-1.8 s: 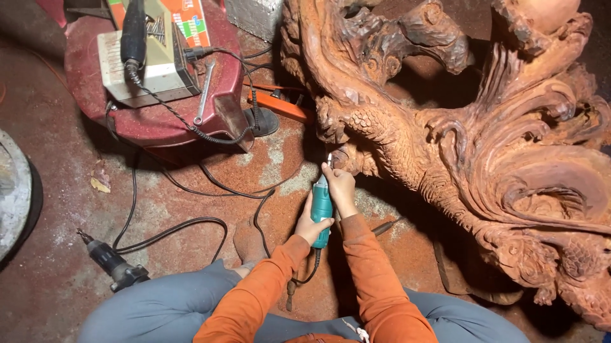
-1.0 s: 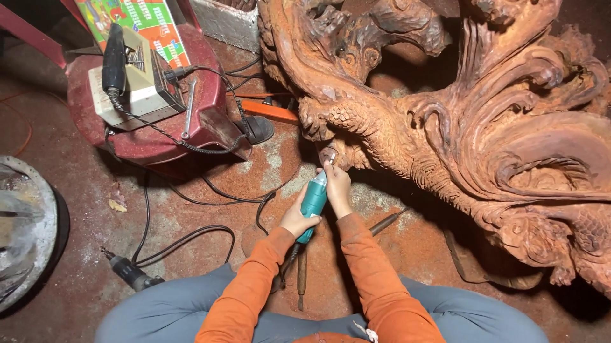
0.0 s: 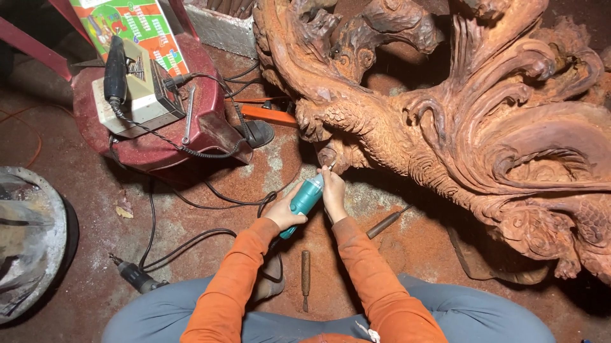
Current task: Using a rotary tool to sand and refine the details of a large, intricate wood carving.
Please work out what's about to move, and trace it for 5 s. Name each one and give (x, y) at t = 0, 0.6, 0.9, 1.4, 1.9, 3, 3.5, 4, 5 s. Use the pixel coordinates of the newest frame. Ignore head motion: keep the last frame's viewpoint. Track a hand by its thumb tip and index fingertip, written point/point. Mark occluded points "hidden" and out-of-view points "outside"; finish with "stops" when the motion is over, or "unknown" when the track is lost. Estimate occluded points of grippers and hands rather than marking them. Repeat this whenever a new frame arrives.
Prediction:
teal rotary tool: (305, 198) (293, 189) (288, 182) (291, 177) (290, 179) (366, 204) (375, 198) stops
left hand: (312, 220)/(305, 180) (285, 210)/(294, 174) (277, 200)/(292, 167) (277, 195)/(295, 162) (277, 197)/(294, 164) (384, 209)/(380, 201) (397, 192)/(397, 192) (396, 189)/(402, 196) (393, 198)/(391, 197)
right hand: (321, 167)/(316, 170) (317, 167)/(310, 168) (316, 166)/(316, 160) (322, 161)/(318, 156) (318, 162)/(316, 157) (336, 178)/(352, 179) (337, 168)/(358, 169) stops

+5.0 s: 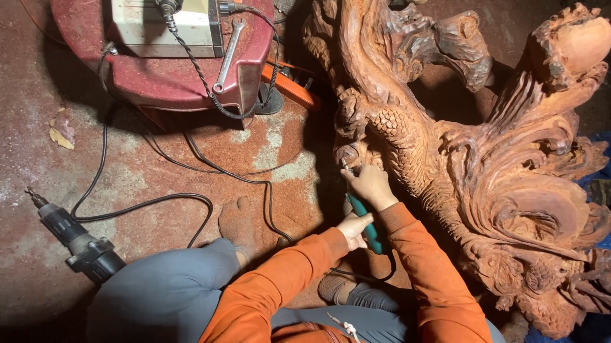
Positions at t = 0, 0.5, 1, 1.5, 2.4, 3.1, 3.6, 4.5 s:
teal rotary tool: (362, 212) (359, 214) (361, 216) (357, 215) (354, 212) (311, 173) (308, 169) (307, 154)
left hand: (378, 215)/(369, 212) (378, 215)/(367, 215) (380, 221)/(369, 215) (373, 222)/(364, 212) (371, 217)/(359, 212) (309, 193)/(320, 156) (307, 188)/(318, 152) (302, 167)/(320, 139)
right hand: (342, 173)/(354, 179) (342, 173)/(354, 180) (345, 176)/(359, 186) (344, 175)/(357, 184) (342, 164)/(350, 180) (338, 153)/(325, 159) (335, 150)/(323, 156) (335, 147)/(323, 148)

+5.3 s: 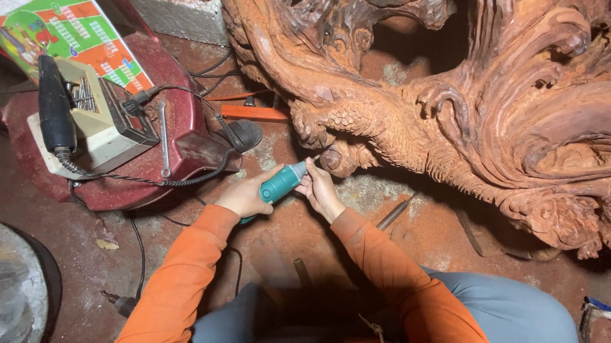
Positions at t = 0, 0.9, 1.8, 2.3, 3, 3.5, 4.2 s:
teal rotary tool: (279, 185) (286, 189) (291, 200) (312, 230) (324, 233) (330, 231) (336, 232)
left hand: (271, 210)/(281, 167) (281, 213)/(286, 172) (290, 222)/(290, 181) (323, 255)/(305, 212) (348, 253)/(316, 209) (352, 251)/(318, 211) (356, 250)/(326, 209)
right hand: (310, 158)/(301, 166) (314, 159)/(306, 167) (314, 167)/(308, 178) (322, 188)/(318, 197) (323, 182)/(319, 194) (325, 183)/(321, 194) (335, 185)/(330, 197)

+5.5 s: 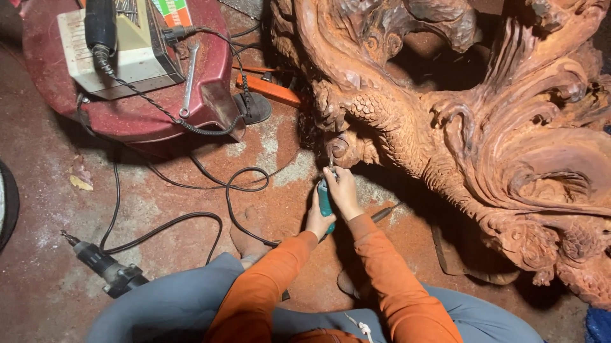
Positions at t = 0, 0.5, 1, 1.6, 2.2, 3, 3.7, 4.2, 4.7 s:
teal rotary tool: (326, 201) (329, 201) (328, 198) (329, 198) (323, 197) (316, 196) (312, 193) stops
left hand: (336, 214)/(318, 184) (339, 220)/(320, 192) (338, 215)/(319, 185) (340, 214)/(319, 186) (339, 212)/(317, 183) (331, 209)/(312, 179) (328, 208)/(312, 175) (321, 208)/(310, 173) (317, 209)/(313, 168)
right hand: (324, 169)/(327, 171) (321, 171)/(327, 173) (325, 167)/(329, 167) (319, 167)/(328, 167) (320, 164)/(324, 167) (318, 161)/(320, 168) (315, 157)/(319, 168) (316, 153)/(320, 168) (332, 153)/(329, 166)

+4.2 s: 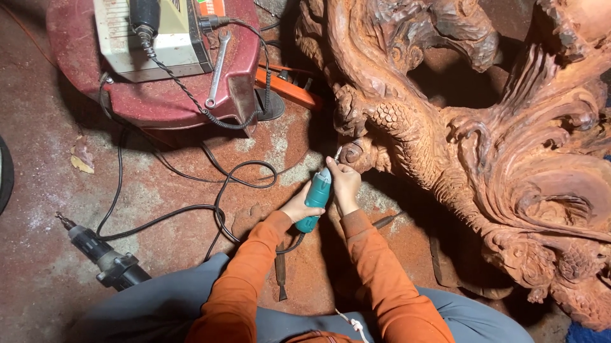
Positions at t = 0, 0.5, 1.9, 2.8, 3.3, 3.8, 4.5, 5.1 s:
teal rotary tool: (317, 194) (319, 192) (299, 148) (299, 169) (301, 175) (304, 185) (330, 206) (341, 209)
left hand: (327, 211)/(317, 177) (326, 212)/(323, 172) (283, 161)/(308, 131) (288, 187)/(304, 153) (293, 193)/(303, 158) (300, 203)/(305, 168) (341, 220)/(327, 188) (353, 224)/(338, 194)
right hand: (327, 158)/(330, 172) (344, 158)/(340, 171) (333, 143)/(320, 146) (329, 153)/(319, 159) (326, 156)/(318, 164) (327, 165)/(320, 174) (342, 175)/(341, 179) (351, 173)/(352, 180)

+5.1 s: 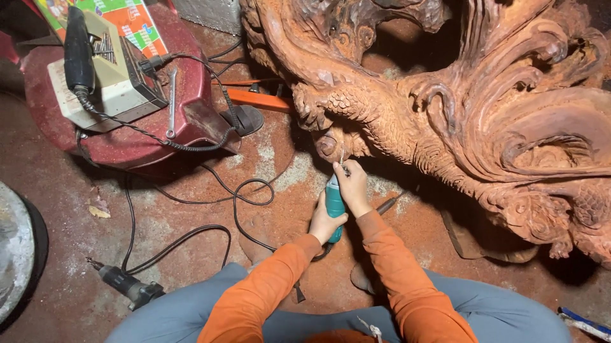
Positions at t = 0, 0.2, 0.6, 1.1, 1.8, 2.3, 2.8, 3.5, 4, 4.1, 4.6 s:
left hand: (349, 215)/(330, 188) (356, 216)/(337, 191) (358, 217)/(338, 196) (358, 216)/(338, 196) (357, 218)/(336, 196) (351, 218)/(329, 197) (352, 215)/(329, 195) (349, 217)/(324, 197) (345, 216)/(325, 191) (346, 216)/(325, 190) (340, 217)/(316, 193)
right hand: (334, 165)/(338, 171) (336, 164)/(340, 170) (331, 168)/(337, 173) (330, 168)/(337, 174) (330, 170)/(337, 175) (324, 171)/(331, 177) (321, 173)/(328, 175) (318, 176)/(325, 178) (324, 171)/(332, 177) (326, 170)/(333, 176) (318, 172)/(325, 176)

